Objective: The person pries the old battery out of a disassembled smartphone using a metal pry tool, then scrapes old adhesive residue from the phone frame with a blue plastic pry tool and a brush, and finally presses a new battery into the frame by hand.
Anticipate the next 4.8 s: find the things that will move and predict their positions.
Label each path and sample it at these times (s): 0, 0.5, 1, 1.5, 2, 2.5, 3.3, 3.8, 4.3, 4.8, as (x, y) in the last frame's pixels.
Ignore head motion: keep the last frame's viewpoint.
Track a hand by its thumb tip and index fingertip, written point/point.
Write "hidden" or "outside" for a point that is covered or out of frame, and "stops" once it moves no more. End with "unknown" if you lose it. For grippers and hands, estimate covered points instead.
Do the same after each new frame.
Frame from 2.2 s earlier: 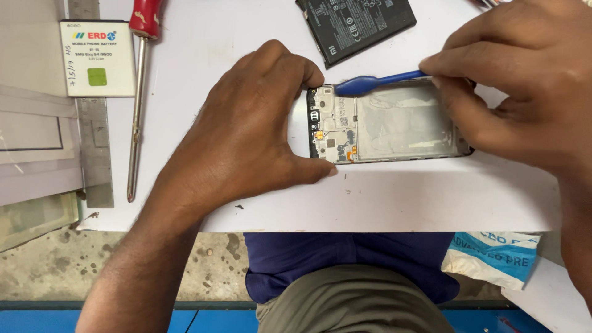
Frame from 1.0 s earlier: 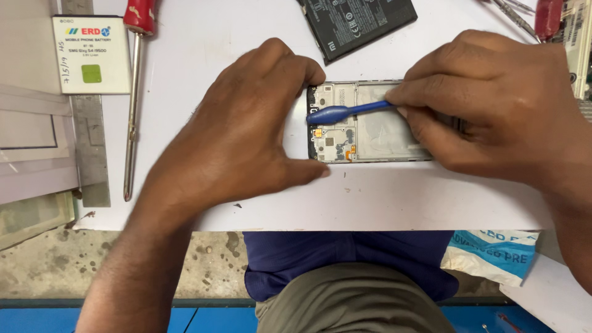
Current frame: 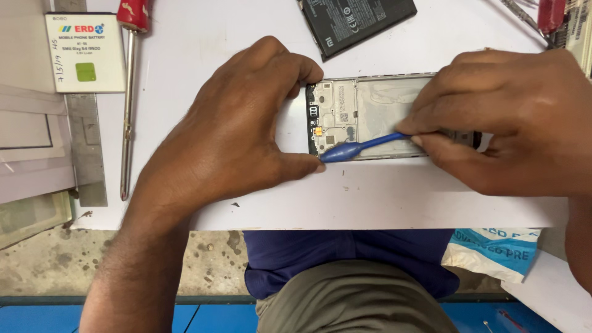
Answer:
smartphone mid-frame: (390, 117) (384, 98) (374, 90) (370, 92) (360, 92) (355, 93) (338, 99) (325, 105) (318, 102) (312, 93)
blue toothbrush: (400, 136) (406, 114) (393, 110) (392, 83) (382, 78) (373, 48) (403, 46) (402, 52) (339, 54) (305, 55)
left hand: (316, 169)/(313, 82) (305, 151)/(303, 63) (297, 144)/(293, 55) (290, 142)/(287, 49) (280, 147)/(276, 56) (280, 149)/(274, 56) (261, 155)/(257, 66) (249, 163)/(244, 73) (242, 160)/(237, 67) (240, 152)/(228, 63)
right hand: (426, 139)/(412, 123) (437, 117)/(420, 100) (420, 111)/(407, 97) (421, 89)/(410, 71) (405, 82)/(393, 66) (398, 53)/(389, 33) (428, 51)/(417, 36) (420, 55)/(411, 44) (364, 60)/(349, 37) (340, 58)/(320, 47)

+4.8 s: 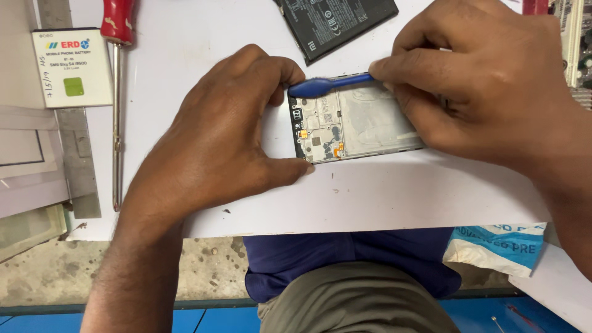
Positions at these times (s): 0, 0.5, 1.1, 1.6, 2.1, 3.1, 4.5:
smartphone mid-frame: (376, 114) (371, 110) (379, 106) (375, 104) (409, 86) (411, 66) (392, 92)
blue toothbrush: (368, 78) (363, 82) (378, 84) (418, 75) (459, 65) (498, 48) (503, 28)
left hand: (302, 171)/(296, 89) (296, 168)/(291, 81) (302, 163)/(298, 78) (321, 171)/(301, 62) (326, 154)/(316, 18) (299, 80)/(298, 56) (275, 95)/(295, 88)
right hand: (402, 80)/(386, 71) (395, 86)/(378, 71) (407, 84)/(395, 68) (421, 158)/(414, 56) (425, 124)/(476, 22) (462, 87)/(473, 52) (438, 62)/(437, 63)

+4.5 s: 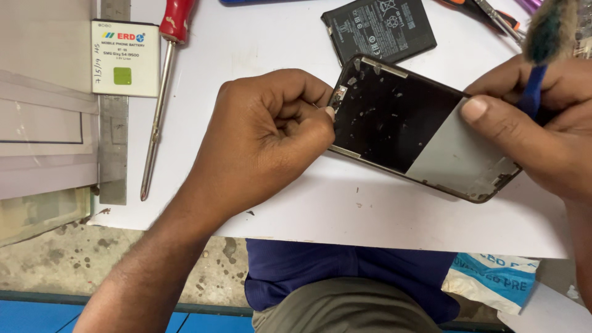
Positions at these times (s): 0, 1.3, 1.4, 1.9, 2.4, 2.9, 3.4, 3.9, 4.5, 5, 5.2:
smartphone mid-frame: (426, 130) (429, 138) (428, 139) (429, 141) (428, 147) (434, 151) (439, 151) (442, 147) (450, 144) (465, 125) (468, 122)
blue toothbrush: (535, 83) (548, 83) (549, 85) (551, 111) (554, 135) (556, 148) (565, 148) (569, 140) (577, 132) (585, 76) (589, 70)
left hand: (317, 120)/(335, 115) (311, 127)/(337, 124) (312, 130)/(338, 127) (329, 121)/(337, 107) (332, 122)/(332, 114) (339, 124)/(336, 131) (360, 121)/(349, 123) (353, 118)/(348, 121) (362, 113)/(360, 118) (373, 141)/(389, 106) (377, 140)/(391, 103)
right hand: (469, 106)/(466, 105) (474, 109)/(468, 113) (473, 114)/(469, 115) (468, 117)/(476, 118) (470, 134)/(478, 132) (477, 143)/(481, 134) (480, 144)/(483, 137) (484, 136)/(487, 133) (491, 131)/(494, 130) (509, 104)/(499, 106) (511, 100)/(505, 102)

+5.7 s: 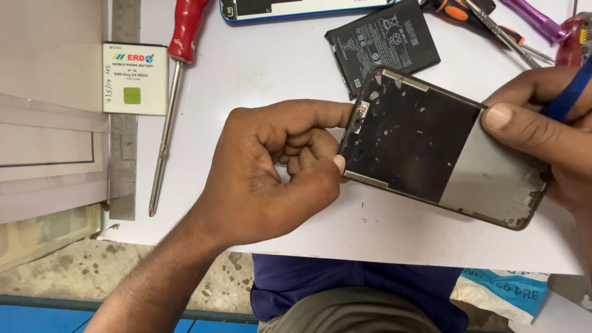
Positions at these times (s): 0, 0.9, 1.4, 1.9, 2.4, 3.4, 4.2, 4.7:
smartphone mid-frame: (444, 148) (446, 136) (467, 72) (469, 74) (454, 88) (433, 90) (428, 103) (411, 83)
blue toothbrush: (570, 94) (577, 81) outside outside outside outside outside outside
left hand: (328, 165)/(358, 120) (335, 161)/(355, 105) outside/(397, 23) (398, 62)/(405, 69) (390, 61)/(407, 70) (363, 37)/(362, 75) (358, 42)/(364, 80) (321, 26)/(341, 67)
right hand: (489, 121)/(484, 128) (490, 108)/(479, 115) (515, 90)/(492, 85) (524, 94)/(491, 90) (497, 124)/(483, 126) (527, 105)/(476, 124) (514, 131)/(472, 134) (508, 141)/(470, 136)

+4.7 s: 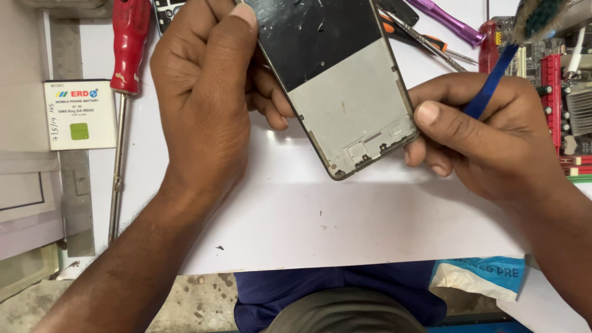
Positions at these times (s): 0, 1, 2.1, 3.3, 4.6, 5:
smartphone mid-frame: (333, 63) (335, 64) (356, 50) (355, 49) stops
blue toothbrush: (492, 81) (488, 95) (509, 89) (506, 81) (510, 88) (512, 87)
left hand: (236, 15)/(263, 52) (233, 23)/(266, 52) (289, 74)/outside (295, 92)/outside (315, 124)/(319, 42) (317, 116)/(320, 34)
right hand: (428, 109)/(401, 110) (424, 137)/(402, 119) (458, 124)/(424, 102) (451, 124)/(421, 100) (445, 134)/(421, 109) (447, 130)/(422, 105)

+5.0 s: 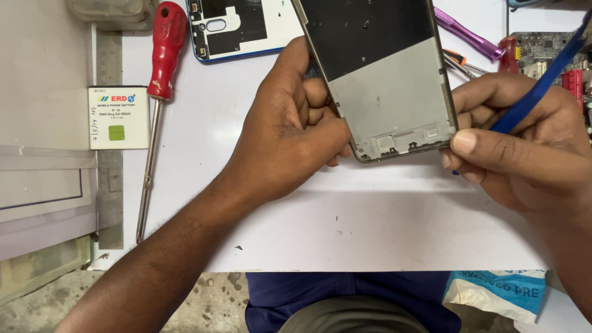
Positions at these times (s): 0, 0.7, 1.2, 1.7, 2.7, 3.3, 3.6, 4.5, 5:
smartphone mid-frame: (379, 54) (374, 74) (361, 100) (368, 94) (347, 132) (349, 136) (343, 124) (333, 138) (342, 172)
blue toothbrush: (534, 97) (490, 100) (467, 134) (495, 114) (501, 202) (520, 165) (461, 139) (471, 146) (478, 164)
left hand: (337, 121)/(344, 43) (356, 88)/(351, 86) (362, 96)/(352, 97) (362, 106)/(355, 97) (330, 69)/(384, 88) (357, 151)/(378, 79) (359, 140)/(367, 105) (381, 231)/(393, 96) (401, 253)/(412, 153)
right hand: (467, 137)/(442, 113) (439, 150)/(434, 146) (428, 176)/(437, 172) (452, 158)/(441, 149) (481, 211)/(452, 172) (533, 128)/(493, 156) (445, 171)/(424, 180) (438, 187)/(423, 166) (424, 178)/(436, 162)

